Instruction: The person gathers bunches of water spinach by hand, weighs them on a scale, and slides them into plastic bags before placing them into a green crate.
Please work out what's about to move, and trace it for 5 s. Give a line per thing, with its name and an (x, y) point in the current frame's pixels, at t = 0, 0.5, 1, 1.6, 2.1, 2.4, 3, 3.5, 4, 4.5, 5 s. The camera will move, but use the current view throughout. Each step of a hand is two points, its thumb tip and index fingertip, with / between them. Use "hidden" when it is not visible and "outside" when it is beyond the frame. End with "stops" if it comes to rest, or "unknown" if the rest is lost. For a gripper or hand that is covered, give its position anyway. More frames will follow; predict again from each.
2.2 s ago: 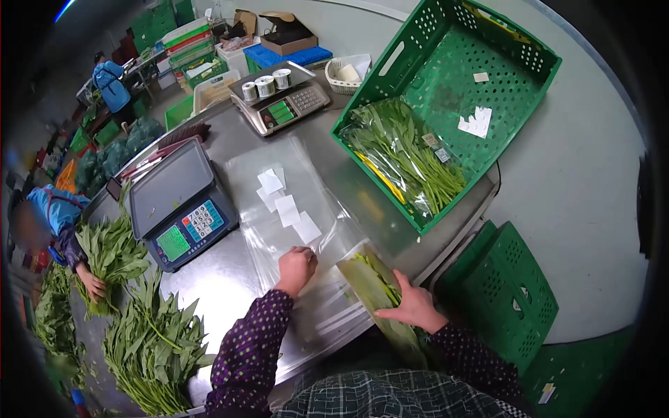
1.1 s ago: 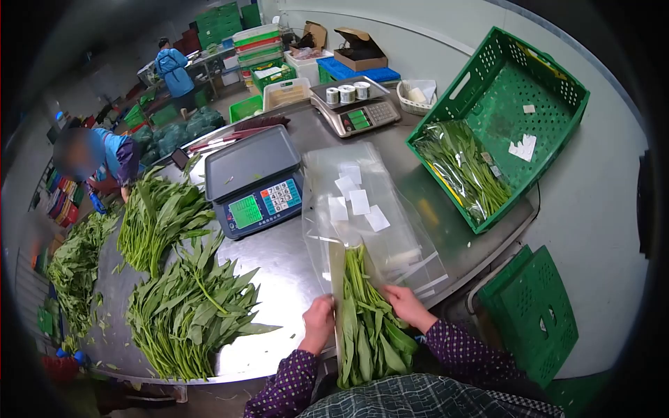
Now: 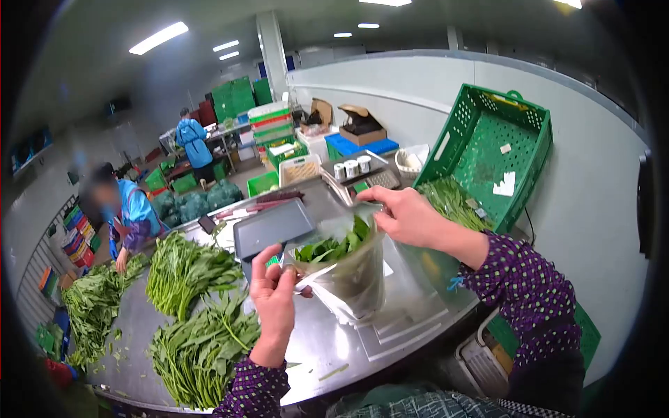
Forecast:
bunch of water spinach: (340, 261) (354, 263) (370, 264) (360, 346) (360, 362) (360, 365) (358, 361) (360, 356) (384, 305) (457, 160) (448, 206)
clear plastic bag: (340, 270) (367, 294) (369, 270) (364, 354) (369, 371) (367, 372) (358, 361) (360, 356) (384, 305) (457, 160) (448, 206)
translucent yellowish plastic sheet: (347, 261) (350, 250) (393, 208) stops
left hand: (294, 270)/(285, 249) (357, 291)/(344, 270) (320, 240)/(320, 240) outside/(354, 414) outside outside (352, 415)/outside (345, 409)/(341, 397) (380, 335)/(375, 332) (464, 191)/(452, 196) (482, 216)/(474, 222)
right hand: (382, 220)/(363, 202) (372, 245)/(379, 235) (408, 250)/(403, 232) (447, 371)/(450, 368) outside (491, 413)/(481, 410) (414, 364)/(418, 369) (412, 360)/(400, 355) (407, 251)/(410, 262) (469, 115)/(476, 119) (435, 173)/(439, 171)

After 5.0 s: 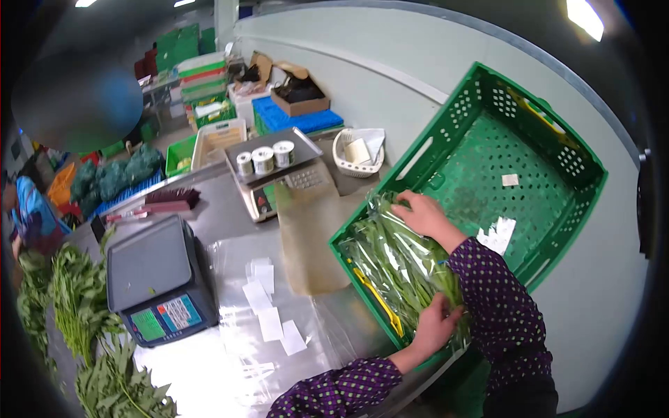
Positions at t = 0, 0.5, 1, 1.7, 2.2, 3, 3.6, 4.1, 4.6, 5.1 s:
translucent yellowish plastic sheet: (311, 235) (315, 236) (267, 341) (297, 326) stops
water spinach sprig: hidden hidden (118, 395) (96, 409) hidden hidden hidden hidden hidden hidden
left hand: (458, 308)/(442, 309) (406, 365)/(404, 349) outside unknown
right hand: (395, 209)/(402, 202) (291, 285)/(303, 277) outside/(235, 411) outside unknown

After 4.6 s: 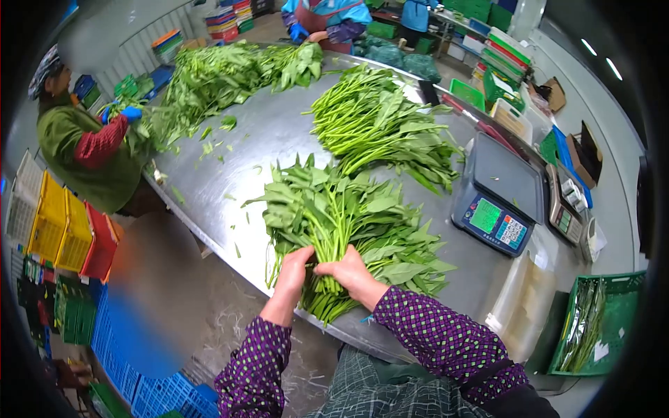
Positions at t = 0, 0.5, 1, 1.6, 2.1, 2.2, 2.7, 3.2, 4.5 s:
translucent yellowish plastic sheet: (525, 306) (525, 306) (525, 306) (525, 306) (520, 312) (516, 313) (508, 316) stops
bunch of water spinach: (326, 225) (331, 226) (407, 196) (511, 168) stops
left hand: (311, 248)/(318, 259) (316, 255)/(325, 267) (345, 274)/(335, 254) (347, 272)/(338, 249) (413, 276)/(413, 251) (429, 283)/(431, 260) (494, 203)/(491, 194) (490, 184)/(488, 177) (492, 189)/(492, 179)
right hand: (318, 269)/(323, 252) (331, 266)/(341, 250) (426, 238)/(424, 213) (511, 188)/(526, 191) (494, 325)/(507, 320) (495, 325)/(503, 326) (495, 309)/(498, 305) (484, 312)/(486, 307) (486, 292)/(478, 293)

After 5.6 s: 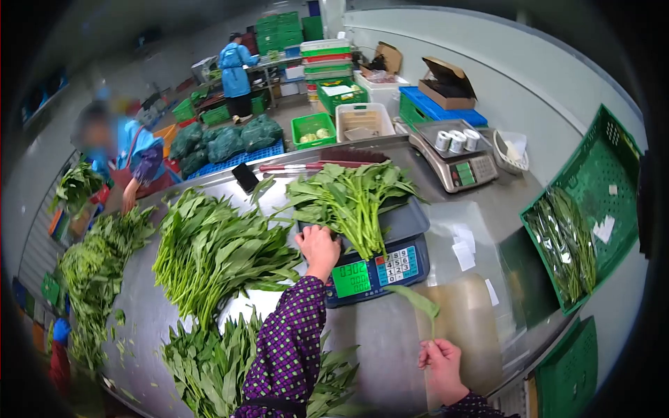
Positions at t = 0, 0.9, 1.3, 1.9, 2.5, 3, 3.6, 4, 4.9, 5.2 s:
water spinach sprig: hidden hidden hidden hidden outside (213, 407) (214, 186) (345, 202) hidden hidden
water spinach sprig: hidden hidden hidden hidden hidden hidden hidden hidden (202, 379) (198, 392)
left hand: (338, 241)/(330, 237) (338, 245)/(332, 238) (343, 310)/(345, 305) (173, 411)/(163, 409) outside outside (220, 417)/(217, 411) outside/(219, 415) (219, 411)/(210, 412) outside
right hand: (429, 344)/(421, 347) (422, 348)/(414, 353) (418, 352)/(413, 355) outside outside outside (292, 273)/(299, 286) (363, 239)/(373, 234) (438, 352)/(437, 350) (434, 348)/(434, 348)

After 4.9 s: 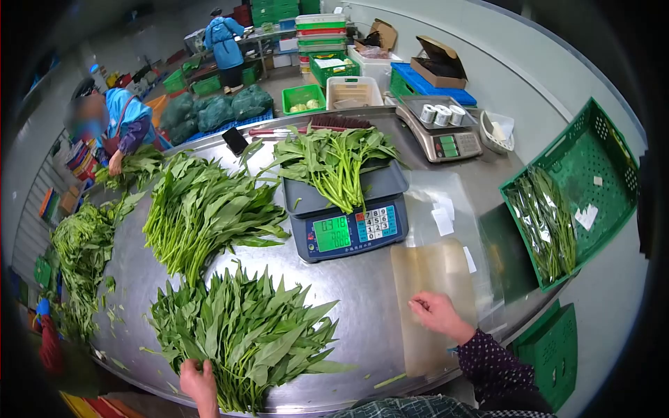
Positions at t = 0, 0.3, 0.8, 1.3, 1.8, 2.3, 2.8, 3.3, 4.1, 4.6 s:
translucent yellowish plastic sheet: (435, 303) (435, 303) (435, 303) (435, 303) (435, 303) (435, 303) (435, 303) (437, 282) (463, 297) (491, 361)
bunch of water spinach: (337, 164) (337, 164) (337, 164) (337, 164) (337, 164) (338, 166) (402, 186) (438, 322) (469, 329) (490, 378)
water spinach sprig: (188, 334) (184, 350) (181, 364) (191, 319) (329, 155) hidden hidden hidden hidden hidden
left hand: (204, 367)/(196, 369) (205, 378)/(198, 380) (210, 385)/(211, 389) (229, 349)/(217, 351) (338, 179)/(331, 183) (333, 166)/(330, 181) (427, 235)/(424, 213) (402, 301)/(412, 282) (464, 328)/(439, 305) (453, 325)/(454, 301)
right hand: (414, 307)/(414, 306) (411, 305)/(411, 305) (388, 325)/(389, 325) (395, 344)/(397, 341) (424, 316)/(424, 315) (356, 165)/(360, 183) (435, 241)/(422, 223) (464, 273)/(457, 262) (467, 327)/(484, 278) (485, 385)/(511, 352)

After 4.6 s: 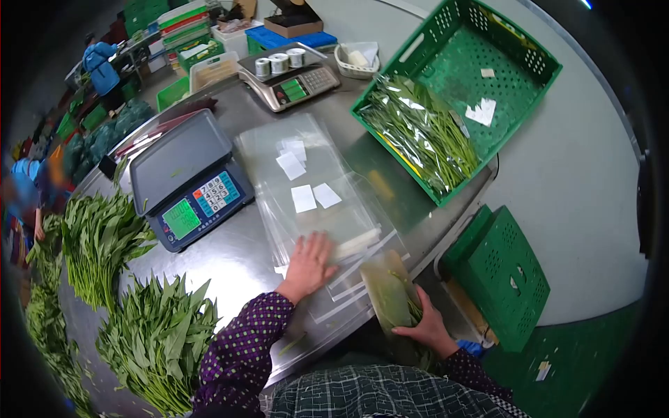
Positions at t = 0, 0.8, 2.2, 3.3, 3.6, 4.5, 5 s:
translucent yellowish plastic sheet: (394, 301) (380, 305) (314, 300) (300, 269) (299, 224) (345, 139) (345, 139)
bunch of water spinach: (406, 319) (395, 324) (318, 336) (303, 315) (311, 313) (244, 267) (290, 327)
clear plastic bag: (324, 235) (328, 240) (295, 269) (295, 392) (306, 372) (219, 395) (304, 355)
left hand: (333, 271)/(325, 245) (342, 270)/(342, 268) (276, 335)/(284, 312) (245, 373)/(236, 359) (267, 373)/(269, 383) (59, 325)/(47, 329) outside
right hand: (395, 330)/(418, 285) (388, 336)/(407, 291) (349, 323)/(339, 301) (294, 361)/(301, 333) (341, 404)/(389, 344) (409, 296)/(417, 309) (400, 394)/(400, 390)

